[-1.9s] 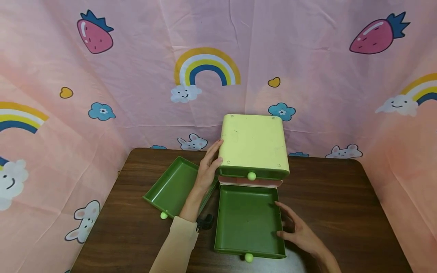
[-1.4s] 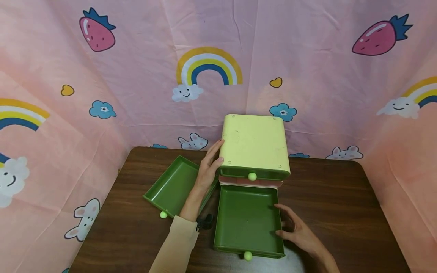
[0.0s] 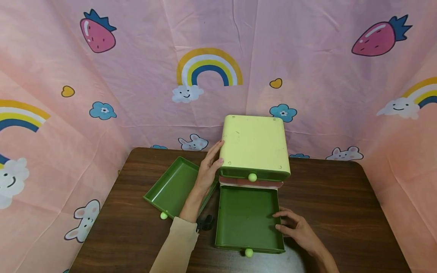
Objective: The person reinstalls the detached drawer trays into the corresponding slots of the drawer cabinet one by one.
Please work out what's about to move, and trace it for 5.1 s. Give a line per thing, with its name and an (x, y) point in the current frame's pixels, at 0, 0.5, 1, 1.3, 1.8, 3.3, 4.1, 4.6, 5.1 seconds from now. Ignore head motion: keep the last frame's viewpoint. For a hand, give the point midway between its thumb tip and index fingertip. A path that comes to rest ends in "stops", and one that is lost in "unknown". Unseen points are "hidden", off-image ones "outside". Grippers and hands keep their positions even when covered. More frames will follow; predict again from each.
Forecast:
green drawer tray with knob: (249, 218) (249, 215) (249, 213) (249, 213) (248, 212) (248, 208) (248, 205) stops
right hand: (268, 220) (266, 216) (266, 214) (265, 216) (266, 219) (266, 216) (266, 212) stops

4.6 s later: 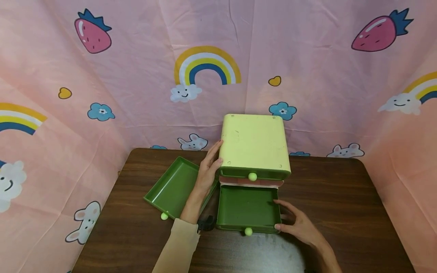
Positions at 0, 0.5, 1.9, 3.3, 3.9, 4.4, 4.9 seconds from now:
green drawer tray with knob: (249, 203) (248, 202) (248, 199) (248, 197) stops
right hand: (268, 211) (267, 209) (267, 207) (267, 204) stops

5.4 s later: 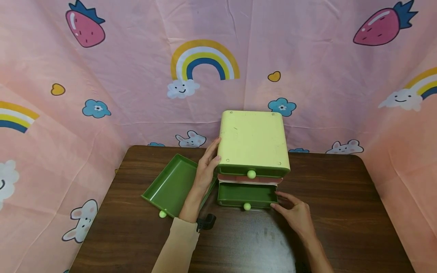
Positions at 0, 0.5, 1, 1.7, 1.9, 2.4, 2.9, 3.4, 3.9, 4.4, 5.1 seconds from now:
right hand: (266, 198) (267, 197) (269, 193) (269, 190) (269, 190) (269, 188) (270, 186) (270, 184) stops

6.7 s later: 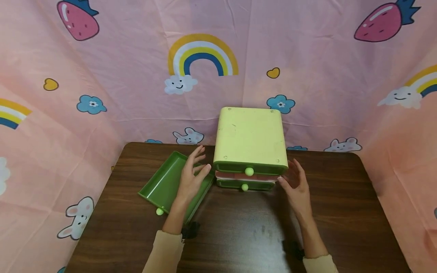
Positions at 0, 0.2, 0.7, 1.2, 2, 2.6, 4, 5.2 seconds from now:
left hand: (199, 154) (194, 156) (184, 161) (180, 166) (166, 171) (161, 175) (155, 176) (157, 173)
right hand: (280, 168) (280, 167) (281, 165) (280, 161) (278, 161) (276, 159) stops

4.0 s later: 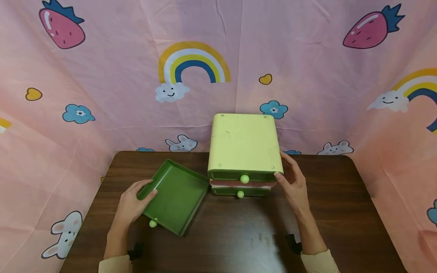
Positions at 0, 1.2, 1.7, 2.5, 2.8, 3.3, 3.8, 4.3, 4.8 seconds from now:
green drawer tray with knob: (173, 196) (174, 196) (174, 196) (175, 197) (174, 198) (176, 202) (177, 204) (175, 211) (176, 214)
left hand: (148, 185) (150, 182) (150, 184) (152, 184) (151, 184) (150, 190) (148, 194) (146, 202) (145, 205)

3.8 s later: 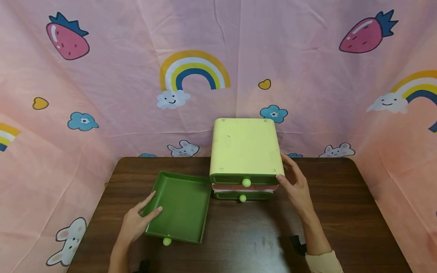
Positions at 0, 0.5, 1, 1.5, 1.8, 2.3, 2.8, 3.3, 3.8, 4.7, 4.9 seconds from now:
green drawer tray with knob: (180, 209) (178, 215) (179, 218) (179, 225) (182, 230) (187, 230) (201, 231) (207, 232) (221, 232) (237, 231) (241, 230)
left hand: (151, 199) (149, 207) (148, 210) (146, 217) (148, 220) (148, 223) (162, 225) (169, 228) (185, 231) (200, 233) (204, 232)
right hand: (272, 164) (273, 164) (270, 165) (265, 167) stops

